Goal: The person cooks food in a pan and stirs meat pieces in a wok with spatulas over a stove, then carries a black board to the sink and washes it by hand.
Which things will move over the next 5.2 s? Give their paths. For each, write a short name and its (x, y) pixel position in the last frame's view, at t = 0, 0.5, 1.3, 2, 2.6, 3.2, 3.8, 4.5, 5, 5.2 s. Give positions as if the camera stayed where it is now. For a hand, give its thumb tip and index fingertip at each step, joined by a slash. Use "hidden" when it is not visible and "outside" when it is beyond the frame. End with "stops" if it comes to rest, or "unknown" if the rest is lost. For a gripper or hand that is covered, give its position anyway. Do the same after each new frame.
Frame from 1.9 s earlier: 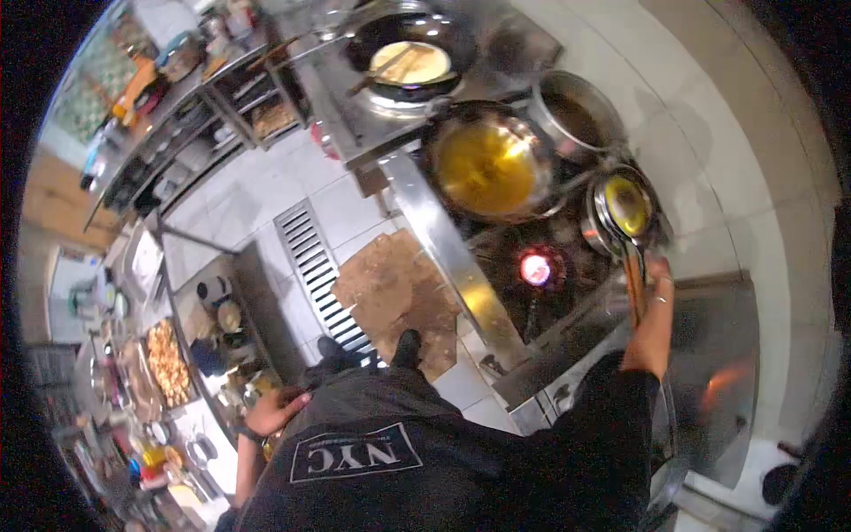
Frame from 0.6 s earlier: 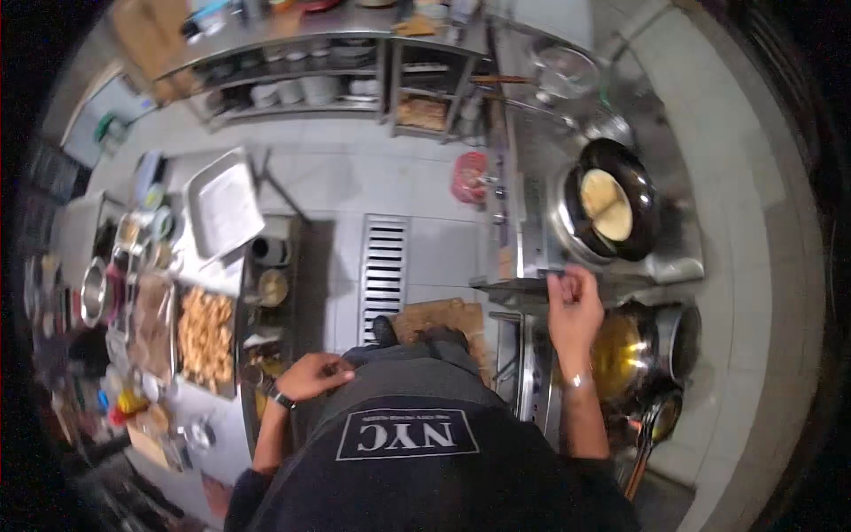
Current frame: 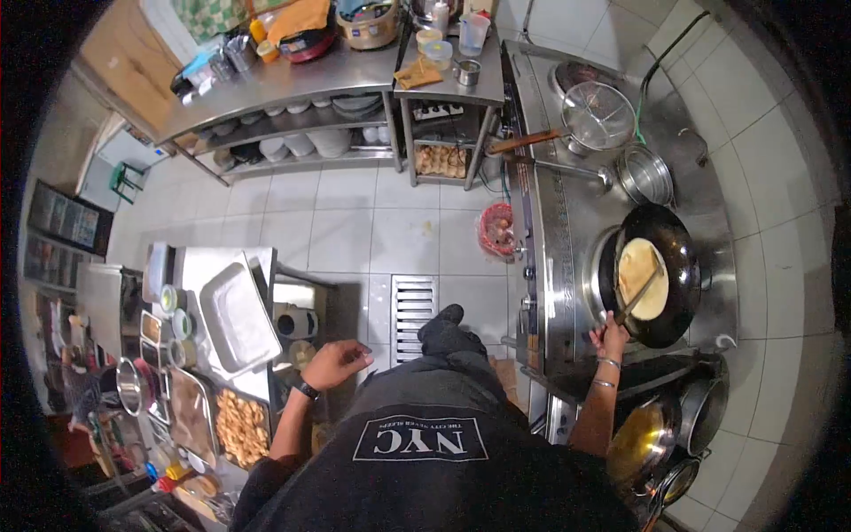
long metal spatula: (637, 294) (675, 297) (652, 260) (655, 302) (656, 317) (679, 291) (675, 313) (645, 352) stops
brown cloth: (418, 73) (418, 73) (425, 68) (412, 56) (508, 277) (514, 325) (596, 269) (617, 265) (615, 270) (609, 277)
left hand: (370, 363)/(363, 355) (412, 183)/(409, 180) (435, 87)/(429, 74) (401, 44)/(406, 51) (512, 283)/(511, 291) (514, 334)/(513, 333) (593, 261)/(599, 270) (622, 262)/(618, 268) (623, 265)/(622, 271) (615, 274)/(612, 276)
right hand: (610, 311)/(613, 320) (663, 341)/(657, 345) (637, 273)/(625, 274) (633, 314)/(628, 315) (636, 330)/(631, 328) (658, 314)/(666, 321) (652, 350)/(663, 347) (614, 399)/(627, 397) (621, 400)/(633, 398) (622, 410)/(638, 402)

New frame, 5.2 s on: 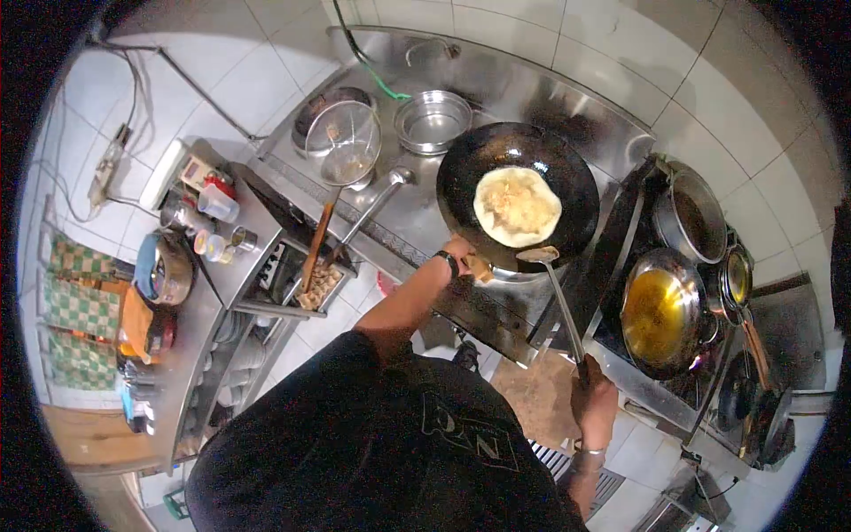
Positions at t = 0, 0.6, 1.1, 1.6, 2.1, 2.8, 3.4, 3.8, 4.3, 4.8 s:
black wok: (516, 197) (519, 206) (471, 214) (424, 184) (392, 148) (381, 141) (404, 140) (399, 136) (379, 129) (368, 126)
long metal spatula: (564, 309) (519, 239) (503, 312) (466, 241) (454, 153) (316, 105) (301, 94) (302, 87) (298, 76) (287, 70)
brown cloth: (475, 265) (463, 261) (391, 257) (348, 253) (326, 228) (319, 217) (344, 223) (337, 220) (310, 208) (299, 204)
left hand: (479, 250)/(482, 251) (440, 263)/(449, 247) (400, 228)/(406, 226) (336, 249)/(345, 236) (322, 222)/(322, 215) (316, 213)/(317, 211) (338, 219)/(340, 217) (332, 215)/(332, 214) (309, 194)/(320, 193) (302, 192)/(304, 191)
right hand: (580, 382)/(592, 358) (517, 310)/(536, 296) (478, 414)/(501, 402) (473, 352)/(493, 317) (487, 231)/(498, 200) (272, 108)/(271, 99) (251, 96)/(273, 79) (246, 82)/(274, 68) (240, 77)/(260, 55) (234, 64)/(254, 42)

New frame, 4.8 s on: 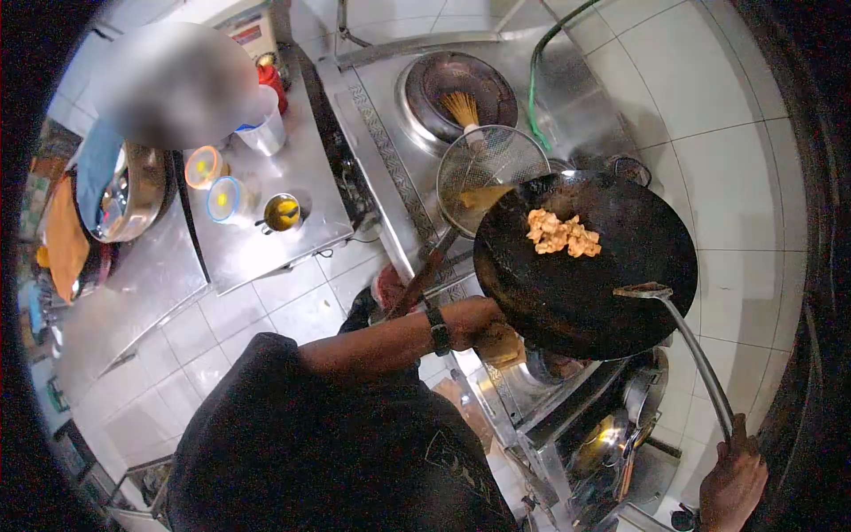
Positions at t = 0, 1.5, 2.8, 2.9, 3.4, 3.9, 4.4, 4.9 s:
black wok: (585, 265) (596, 348) (571, 372) (573, 374) (578, 359) (587, 351) (577, 338) (587, 342)
long metal spatula: (699, 351) (634, 429) (555, 392) (554, 402) (558, 417) (577, 424) (579, 419) (585, 378)
brown cloth: (500, 343) (510, 380) (487, 395) (492, 396) (517, 384) (539, 376) (530, 366) (387, 340)
left hand: (512, 331)/(516, 333) (503, 368)/(510, 363) (497, 383)/(498, 369) (499, 389)/(498, 379) (528, 369)/(528, 364) (552, 355)/(543, 359) (535, 349)/(532, 355) (398, 332)/(391, 330)
right hand: (725, 443)/(739, 417) (644, 494)/(657, 475) (546, 440)/(547, 434) (545, 450)/(547, 445) (548, 469)/(547, 465) (562, 476)/(558, 475) (568, 465)/(563, 469) (586, 439)/(584, 435)

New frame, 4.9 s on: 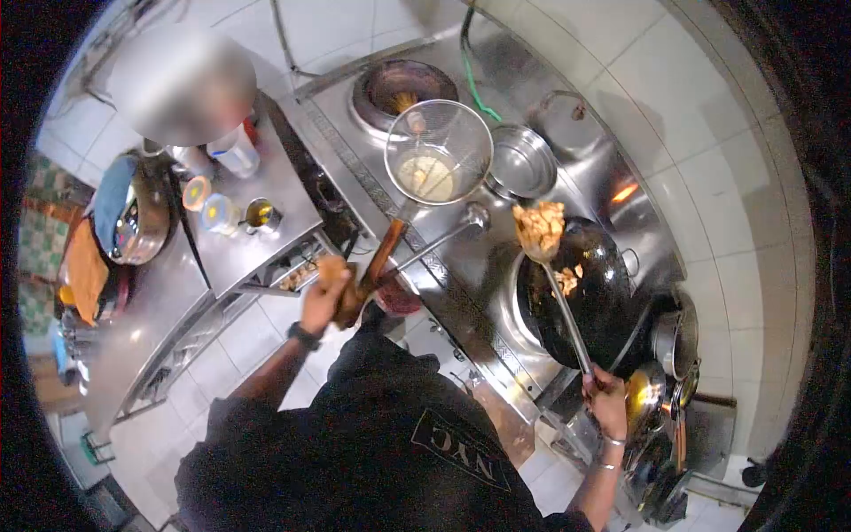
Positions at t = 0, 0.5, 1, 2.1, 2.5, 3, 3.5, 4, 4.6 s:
long metal spatula: (564, 306) (492, 192) (469, 196) (584, 316) (586, 306) (592, 337) (523, 223) (533, 204) (609, 367)
brown cloth: (340, 287) (340, 308) (343, 310) (314, 317) (298, 315) (335, 334) (337, 319) (339, 318) (334, 336)
left hand: (345, 274)/(347, 282) (343, 303)/(346, 320) (354, 315)/(350, 322) (300, 297)/(307, 298) (270, 298)/(285, 294) (321, 311)/(337, 317) (351, 322)/(350, 319) (353, 321)/(354, 322) (320, 312)/(331, 315)
right hand: (585, 376)/(584, 373) (526, 247)/(530, 235) (504, 252)/(508, 235) (581, 354)/(576, 358) (583, 345)/(582, 346) (598, 388)/(603, 381) (547, 281)/(553, 270) (558, 264)/(564, 253) (626, 394)/(629, 400)

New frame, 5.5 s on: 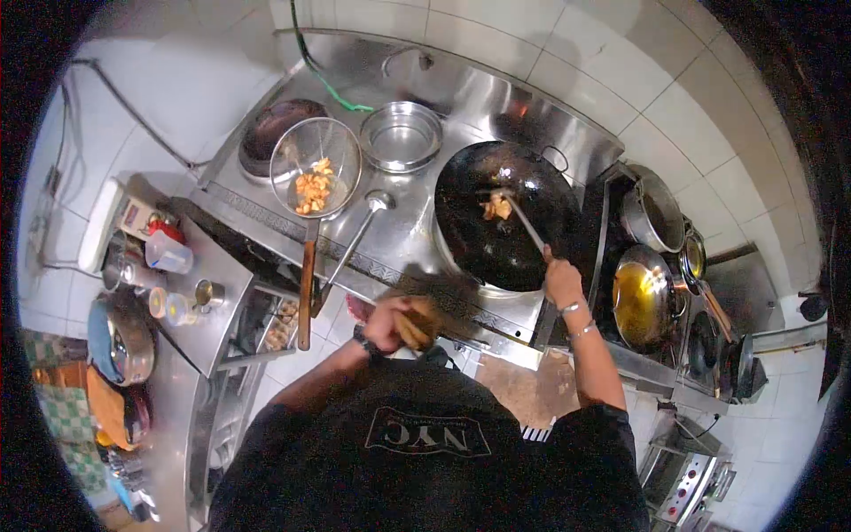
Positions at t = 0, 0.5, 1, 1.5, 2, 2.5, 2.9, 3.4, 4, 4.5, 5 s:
black wok: (508, 215) (505, 215) (504, 234) (509, 230) (509, 219) (505, 236) (473, 254) (444, 175) (388, 132) (370, 140) (395, 156)
long metal spatula: (527, 225) (574, 311) (573, 330) (547, 297) (511, 267) (573, 326) (565, 322) (499, 165) (351, 55) (352, 85) (337, 137)
brown cloth: (416, 326) (466, 269) (442, 261) (445, 245) (481, 288) (451, 279) (409, 317) (385, 278) (331, 242) (308, 245) (334, 259)
left hand: (407, 302)/(422, 302) (482, 258)/(481, 258) (447, 256)/(444, 254) (446, 229)/(445, 221) (463, 278)/(464, 273) (446, 275)/(445, 260) (401, 308)/(405, 301) (368, 263)/(374, 261) (325, 221)/(339, 222) (313, 227)/(328, 223) (331, 242)/(340, 239)
right hand: (554, 269)/(552, 248) (610, 369)/(603, 341) (619, 398)/(614, 369) (580, 351)/(581, 336) (549, 323)/(547, 304) (613, 398)/(615, 365) (651, 406)/(641, 368) (639, 254)/(658, 220) outside outside/(389, 3) (397, 116)/(378, 112)

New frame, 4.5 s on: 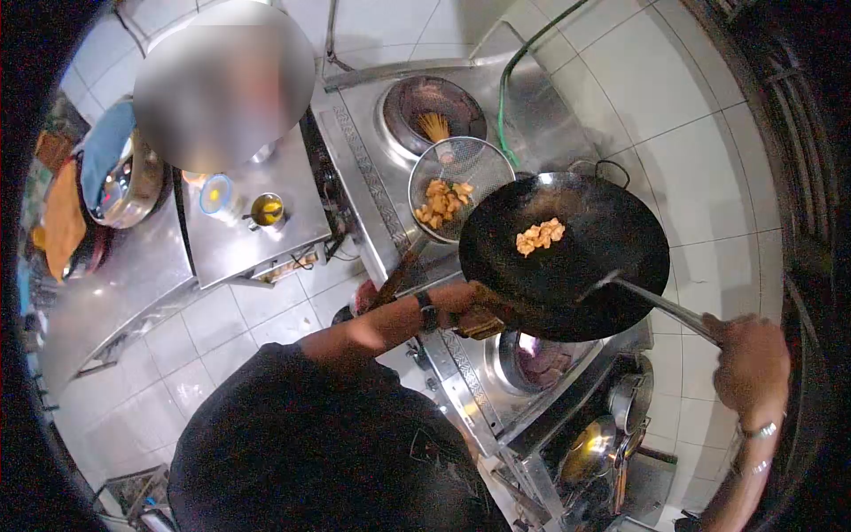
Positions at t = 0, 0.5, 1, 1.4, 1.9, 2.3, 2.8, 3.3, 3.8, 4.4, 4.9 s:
black wok: (564, 257) (556, 273) (550, 271) (550, 271) (552, 287) (570, 317) (549, 363) (527, 340) (506, 320) (517, 335) (513, 332)
long metal spatula: (658, 302) (568, 254) (545, 226) (586, 277) (570, 248) (612, 376) (574, 431) (553, 425) (465, 335) (481, 357) (476, 354)
brown cloth: (480, 319) (468, 327) (465, 327) (466, 329) (460, 338) (470, 351) (475, 369) (454, 363) (430, 349) (453, 380) (446, 376)
left hand: (502, 313)/(515, 319) (479, 313)/(485, 314) (473, 313)/(480, 326) (480, 310)/(489, 316) (461, 300)/(477, 312) (481, 336)/(490, 339) (491, 353)/(492, 360) (460, 356)/(460, 358) (438, 343)/(439, 341) (462, 374)/(461, 369) (454, 369)/(452, 370)
right hand: (736, 357)/(725, 320) (628, 306)/(615, 280) (594, 277)/(585, 250) (654, 320)/(639, 290) (605, 300)/(597, 266) (625, 427)/(629, 418) (551, 470)/(564, 454) (514, 478)/(522, 454) (428, 407)/(431, 403) (421, 377)/(425, 373) (414, 376)/(421, 375)

